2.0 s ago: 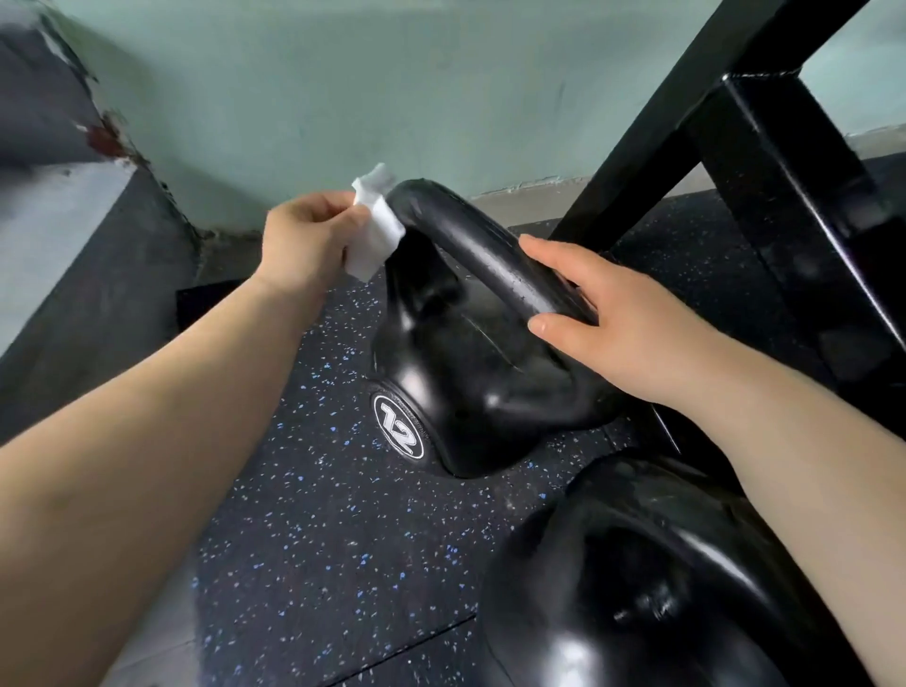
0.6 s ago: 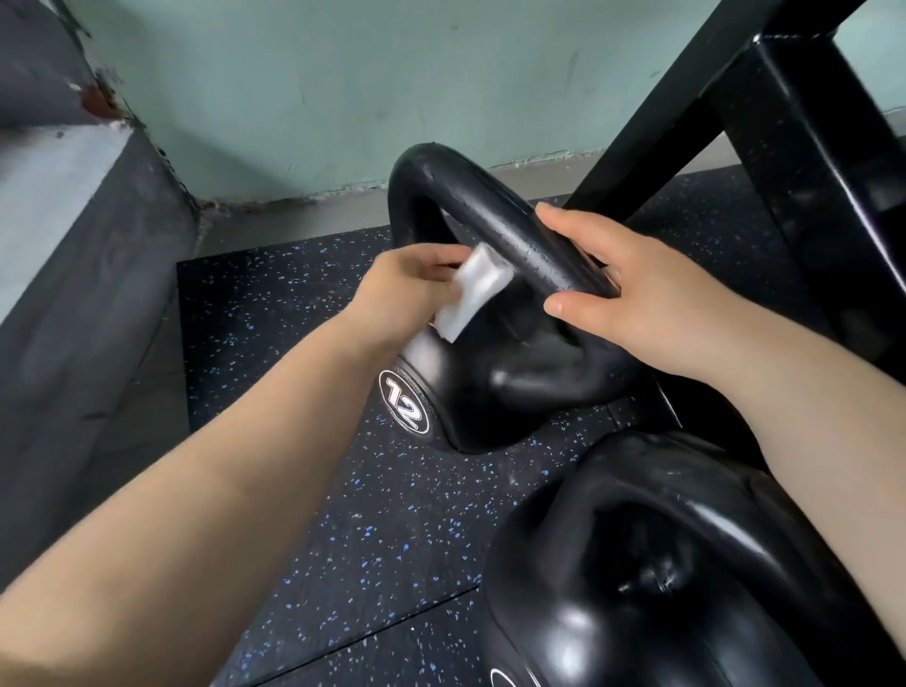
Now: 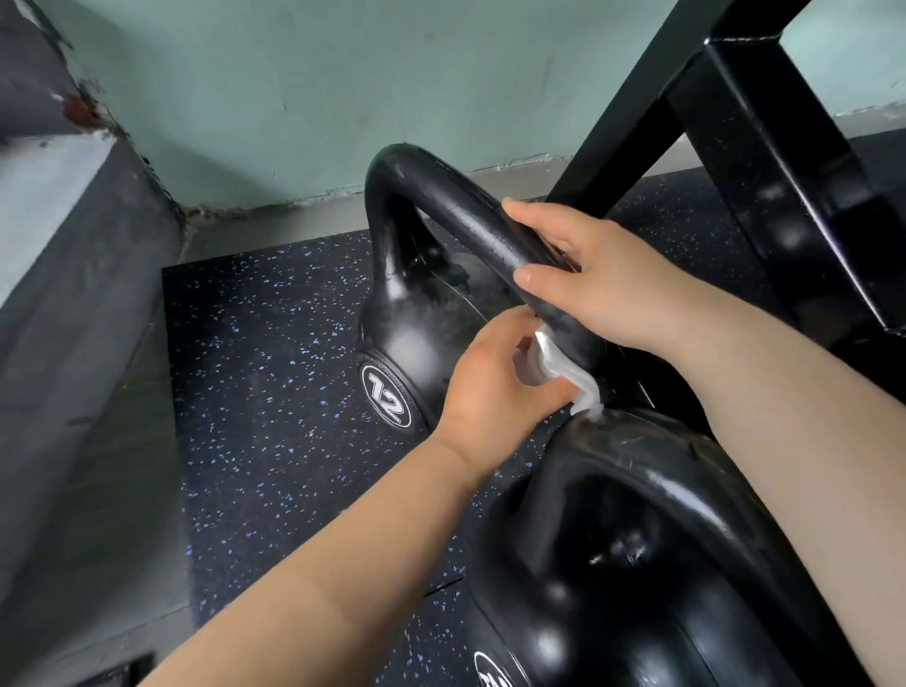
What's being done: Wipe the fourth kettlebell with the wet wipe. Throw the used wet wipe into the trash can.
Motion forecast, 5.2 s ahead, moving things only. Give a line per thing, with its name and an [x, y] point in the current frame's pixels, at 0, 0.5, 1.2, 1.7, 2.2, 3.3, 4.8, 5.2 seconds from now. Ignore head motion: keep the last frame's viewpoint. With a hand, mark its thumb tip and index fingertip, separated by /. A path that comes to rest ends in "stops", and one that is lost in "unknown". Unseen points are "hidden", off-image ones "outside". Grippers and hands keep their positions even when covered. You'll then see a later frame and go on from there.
white wet wipe: [563, 373] [529, 291] [579, 350] [469, 211] [361, 163] [508, 190] hidden hidden
left hand: [571, 380]/[564, 346] [519, 274]/[525, 233] [575, 358]/[603, 328] [468, 205]/[476, 176] [358, 177]/[374, 171] [495, 188]/[484, 206] unknown
right hand: [510, 265]/[490, 187] [582, 190]/[553, 199] [699, 230]/[675, 246] [571, 217]/[559, 139] [474, 263]/[480, 172] [486, 273]/[495, 195] unknown

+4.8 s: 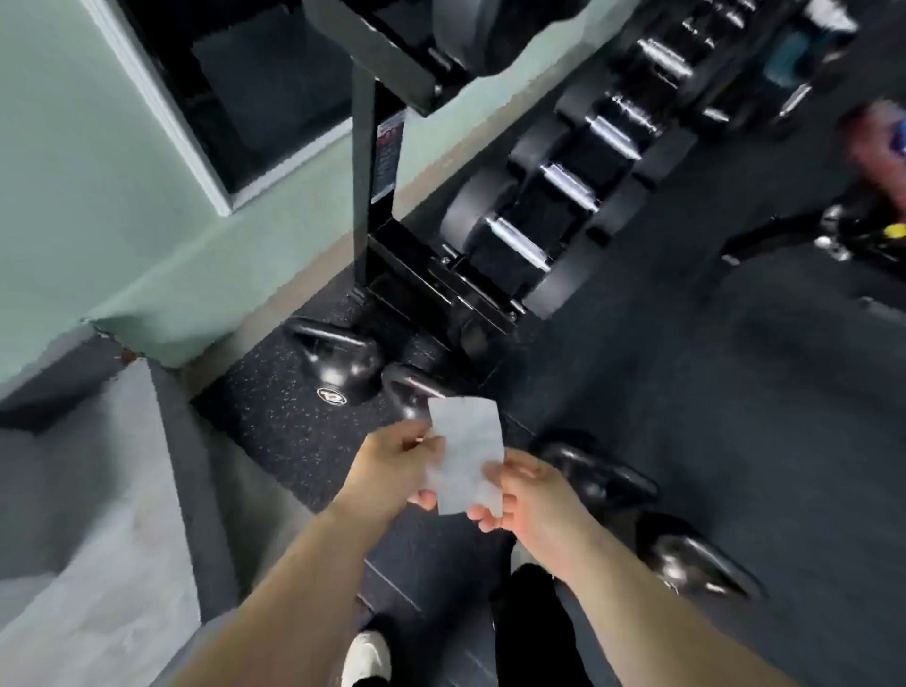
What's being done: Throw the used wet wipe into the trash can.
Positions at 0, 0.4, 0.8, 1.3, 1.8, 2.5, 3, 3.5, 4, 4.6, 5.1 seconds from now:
white wet wipe: [466, 453] outside hidden outside hidden outside outside outside outside outside outside
left hand: [438, 438]/[448, 455] outside outside unknown
right hand: [469, 469]/[459, 468] outside unknown

